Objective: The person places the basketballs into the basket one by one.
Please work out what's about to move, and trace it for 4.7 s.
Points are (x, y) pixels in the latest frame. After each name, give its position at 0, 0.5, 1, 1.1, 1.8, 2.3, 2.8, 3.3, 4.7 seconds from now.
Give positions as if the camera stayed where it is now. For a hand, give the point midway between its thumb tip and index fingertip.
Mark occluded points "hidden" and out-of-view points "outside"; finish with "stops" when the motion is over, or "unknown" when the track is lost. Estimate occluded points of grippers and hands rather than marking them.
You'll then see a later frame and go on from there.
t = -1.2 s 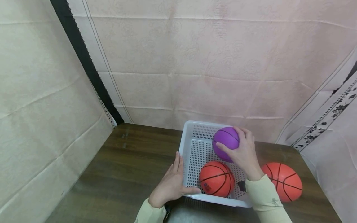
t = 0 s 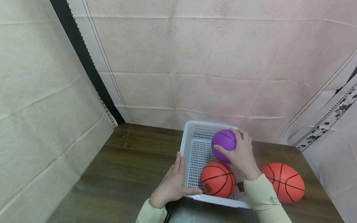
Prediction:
purple basketball: (225, 146) (225, 146) (225, 147) (225, 147) (224, 147) (224, 148) (216, 149) stops
right hand: (222, 137) (221, 138) (221, 138) (221, 138) (221, 138) (221, 138) (221, 142) (221, 145) (269, 151)

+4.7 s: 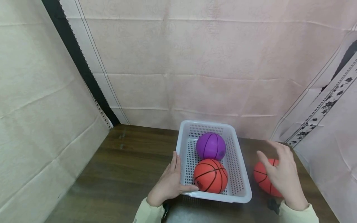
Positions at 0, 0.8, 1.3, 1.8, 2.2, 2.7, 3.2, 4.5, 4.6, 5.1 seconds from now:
large orange basketball: (273, 178) (273, 178) (273, 178) (273, 176) (272, 176) (272, 177) (273, 177) (279, 175) (279, 175) (279, 171)
right hand: (261, 147) (284, 160) (283, 164) (278, 166) (276, 166) (276, 167) (277, 169) (286, 167) (287, 166) (286, 164)

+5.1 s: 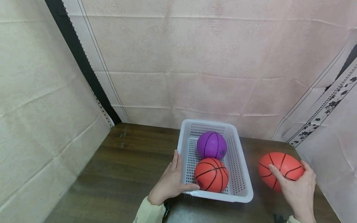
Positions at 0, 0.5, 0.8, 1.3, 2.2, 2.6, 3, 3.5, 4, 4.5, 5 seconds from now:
large orange basketball: (281, 172) (278, 168) (274, 164) (268, 159) (255, 154) (250, 153) (246, 154) (242, 155) (236, 156) (234, 153) (227, 155)
right hand: (288, 164) (283, 160) (279, 156) (273, 151) (256, 146) (251, 145) (246, 145) (242, 147) (237, 149) (235, 151) (239, 161)

